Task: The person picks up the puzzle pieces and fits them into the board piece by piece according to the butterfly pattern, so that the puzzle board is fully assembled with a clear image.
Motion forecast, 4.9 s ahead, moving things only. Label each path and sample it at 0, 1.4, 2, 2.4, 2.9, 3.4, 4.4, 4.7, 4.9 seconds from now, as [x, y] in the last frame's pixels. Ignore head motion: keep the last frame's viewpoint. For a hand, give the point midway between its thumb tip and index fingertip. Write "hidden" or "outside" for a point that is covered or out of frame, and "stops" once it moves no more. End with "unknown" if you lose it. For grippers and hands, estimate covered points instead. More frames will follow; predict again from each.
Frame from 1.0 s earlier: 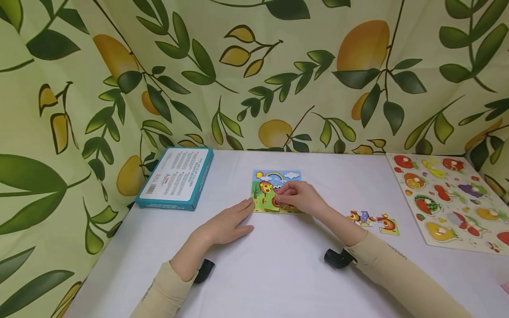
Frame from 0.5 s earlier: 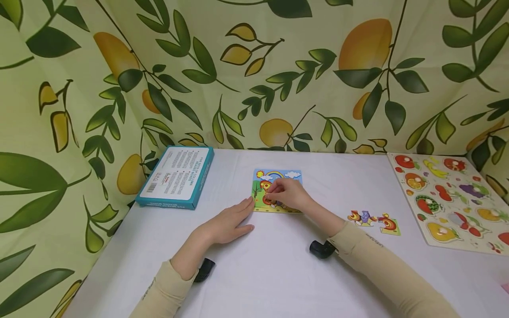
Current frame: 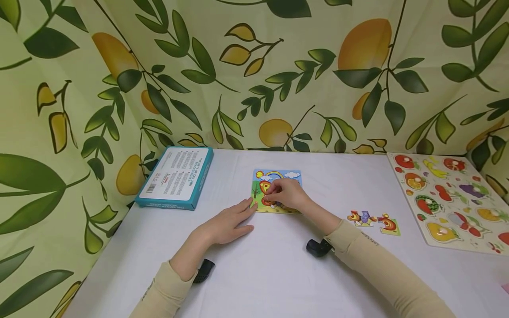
purple butterfly body puzzle piece: [363, 217] [363, 217] [363, 217] [363, 217] [363, 217] [363, 217] [362, 218] [353, 213] [327, 206]
right hand: [269, 198] [268, 195] [269, 196] [268, 201] [269, 200] [271, 199] [369, 220] [359, 214] [335, 204]

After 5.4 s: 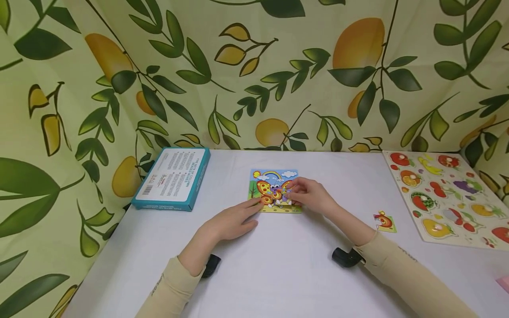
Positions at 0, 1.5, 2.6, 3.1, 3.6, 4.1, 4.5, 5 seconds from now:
orange wing corner puzzle piece: [386, 223] [386, 223] [386, 223] [386, 223] [386, 223] [385, 222] [385, 221] [343, 213]
right hand: [289, 194] [279, 199] [279, 197] [279, 202] [280, 203] [337, 211] [389, 226] [352, 209]

